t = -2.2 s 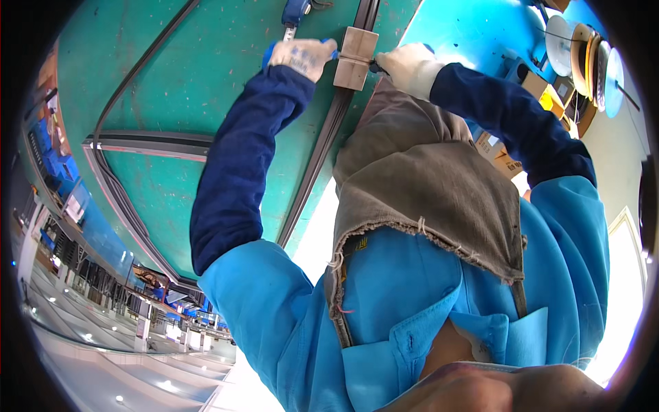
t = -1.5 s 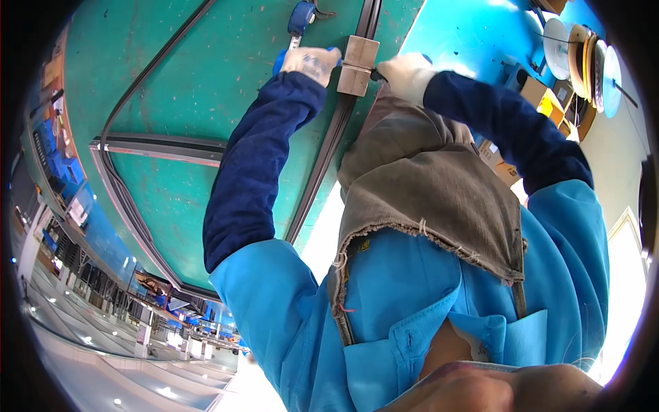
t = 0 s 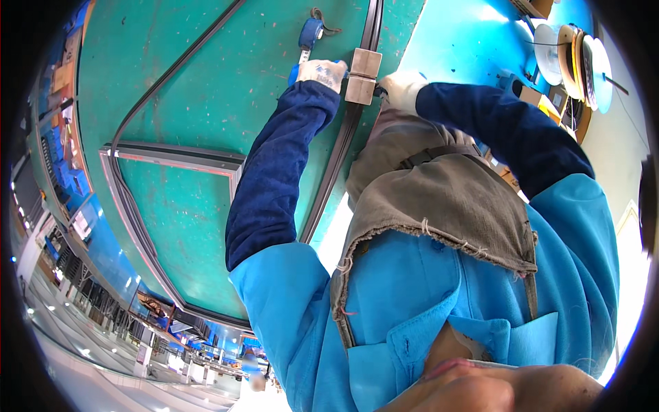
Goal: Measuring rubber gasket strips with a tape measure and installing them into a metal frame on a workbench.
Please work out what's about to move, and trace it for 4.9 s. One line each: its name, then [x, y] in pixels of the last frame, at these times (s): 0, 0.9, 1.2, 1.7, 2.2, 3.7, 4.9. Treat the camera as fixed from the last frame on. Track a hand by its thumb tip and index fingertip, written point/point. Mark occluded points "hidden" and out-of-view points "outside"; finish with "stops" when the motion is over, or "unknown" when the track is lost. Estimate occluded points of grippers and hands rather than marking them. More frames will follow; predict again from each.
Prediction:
flat blade with taped ends: [362, 76] [359, 75] [358, 76] [360, 80] [360, 78] hidden outside
black ribbed rubber strip: [374, 21] [374, 21] [374, 21] [374, 21] [374, 21] [375, 3] outside
left hand: [332, 74]/[335, 70] [328, 84]/[330, 81] [325, 86]/[326, 86] [328, 86]/[331, 85] [331, 77]/[328, 68] [374, 105]/[330, 82] [380, 83]/[338, 77]
right hand: [390, 93]/[388, 91] [384, 90]/[387, 86] [387, 89]/[386, 87] [382, 101]/[384, 98] [386, 87]/[383, 79] [379, 35]/[358, 27] [373, 41]/[354, 43]

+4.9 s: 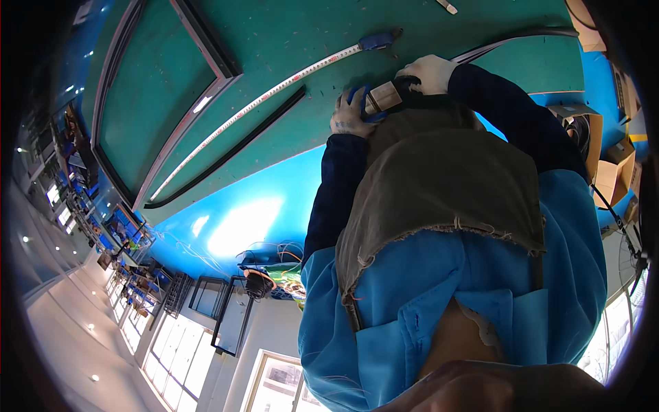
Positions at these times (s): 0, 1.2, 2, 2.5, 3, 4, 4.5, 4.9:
flat blade with taped ends: [446, 5] outside [402, 88] [373, 107] [366, 100] [375, 98] [378, 90] [381, 90]
black ribbed rubber strip: [484, 47] [444, 87] stops
left hand: [384, 116]/[362, 85] [377, 119]/[354, 88] [372, 74]/[382, 60] [363, 91]/[356, 80] [355, 82]/[353, 81] [371, 128]/[362, 127] [394, 114]/[381, 118] [396, 114]/[387, 114]
right hand: [412, 88]/[399, 76] [433, 5]/outside [431, 99]/[424, 109] [384, 123]/[374, 126] [376, 115]/[367, 119] [395, 55]/[378, 40] [369, 62]/[362, 66] [375, 63]/[372, 65]

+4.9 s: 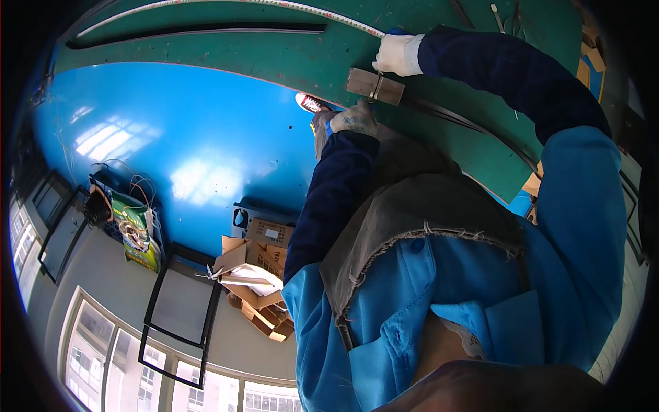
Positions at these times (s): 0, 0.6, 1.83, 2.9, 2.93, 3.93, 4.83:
flat blade with taped ends: [376, 85] [374, 86] [374, 85] [391, 96] [392, 95] [363, 71] [368, 77]
left hand: [369, 113]/[360, 107] [371, 111]/[360, 111] [370, 101]/[363, 104] [392, 116]/[383, 116] [393, 116]/[384, 116] [350, 87]/[345, 79] [358, 96]/[353, 95]
right hand: [393, 64]/[389, 63] [392, 63]/[384, 63] [390, 62]/[385, 62] [402, 77]/[404, 76] [402, 76]/[404, 75] [380, 58]/[384, 57] [385, 59]/[388, 58]

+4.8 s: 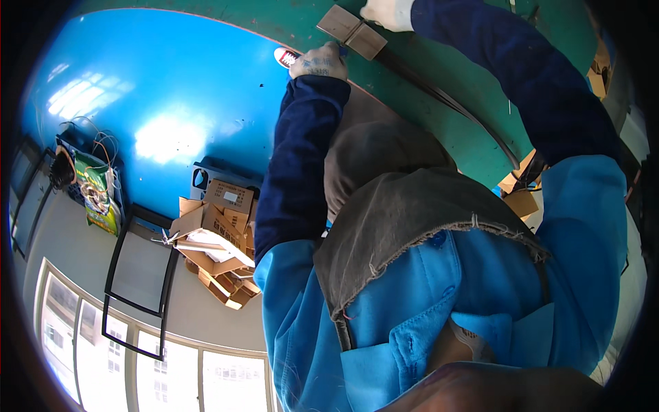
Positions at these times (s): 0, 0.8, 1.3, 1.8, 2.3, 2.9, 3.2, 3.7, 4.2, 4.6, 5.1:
slotted metal cutting jig: [352, 32] [352, 32] [352, 32] [352, 32] [352, 32] [352, 32] [352, 32] [344, 33] [346, 34] [353, 37] [362, 41]
flat blade with taped ends: [353, 33] [348, 31] [348, 30] [347, 33] [347, 32] outside [495, 15] stops
black ribbed rubber strip: [448, 100] [448, 100] [448, 100] [448, 100] [448, 100] [448, 100] [448, 100] [460, 116] [462, 111] [530, 160] [464, 116]
left hand: [337, 54]/[332, 53] [341, 54]/[335, 50] [343, 57]/[340, 56] [344, 55]/[339, 56] [344, 63]/[341, 62] [320, 48]/[301, 35] [343, 45]/[320, 2] [324, 26]/[308, 7] outside [487, 51]/[475, 43] [371, 59]/[381, 18]
right hand: [376, 19]/[379, 18] [377, 19]/[378, 20] [372, 18]/[374, 18] [379, 22]/[378, 21] [385, 28]/[382, 27] outside [451, 59]/[464, 42] [383, 64]/[385, 51] [403, 68]/[412, 48] [455, 100]/[516, 81] [551, 186]/[551, 178]

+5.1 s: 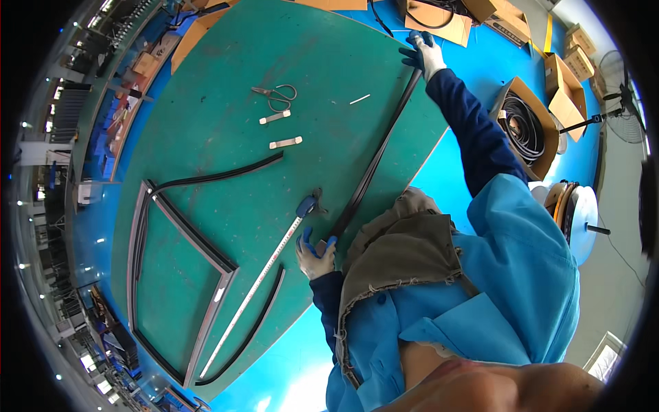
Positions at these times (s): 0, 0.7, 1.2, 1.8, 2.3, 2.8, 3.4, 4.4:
slotted metal cutting jig: [322, 247] [322, 249] [320, 252] [313, 259] stops
black ribbed rubber strip: [375, 160] [375, 174] [363, 189] [328, 230] [308, 247] stops
black rubber gasket length: [257, 328] [257, 328] [257, 328] [257, 328] [249, 336] [226, 279] [188, 282] [163, 275]
long curved black rubber strip: [165, 185] [165, 185] [165, 185] [165, 185] [165, 185] [165, 185] [131, 229] [134, 254]
left hand: [335, 241]/[307, 232] [332, 258]/[308, 245] [331, 257]/[312, 245] [326, 265]/[301, 250] [265, 310]/[256, 305] [240, 342]/[235, 342] [162, 295]/[147, 304] [112, 322]/[111, 316]
right hand: [410, 40]/[404, 40] [382, 175]/[370, 166] [377, 176]/[362, 176] [342, 223]/[330, 217] [275, 300]/[260, 293] [235, 177]/[224, 159] [249, 197]/[234, 189] [203, 256]/[187, 242]

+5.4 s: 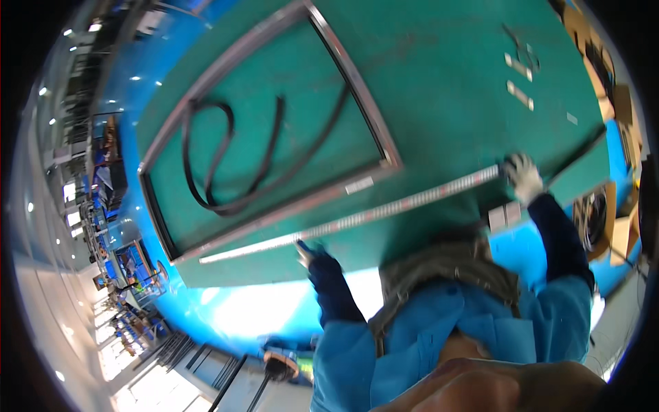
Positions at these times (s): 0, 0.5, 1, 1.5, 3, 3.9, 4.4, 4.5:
blue tape measure: [509, 168] [477, 199] [399, 294] [368, 317] [440, 266] [436, 252] [406, 203] [409, 198]
left hand: [300, 240]/[299, 243] [277, 257]/[282, 246] [185, 266]/[191, 262] [154, 296]/[150, 281] [405, 209]/[408, 210] [322, 85]/[338, 88] [333, 41]/[336, 45] [334, 34]/[336, 38]
right hand: [512, 181]/[505, 163] [478, 207]/[477, 181] [419, 282]/[417, 257] [387, 280]/[388, 260] [428, 276]/[439, 254] [433, 263]/[446, 238] [410, 225]/[414, 203] [414, 224]/[419, 203]

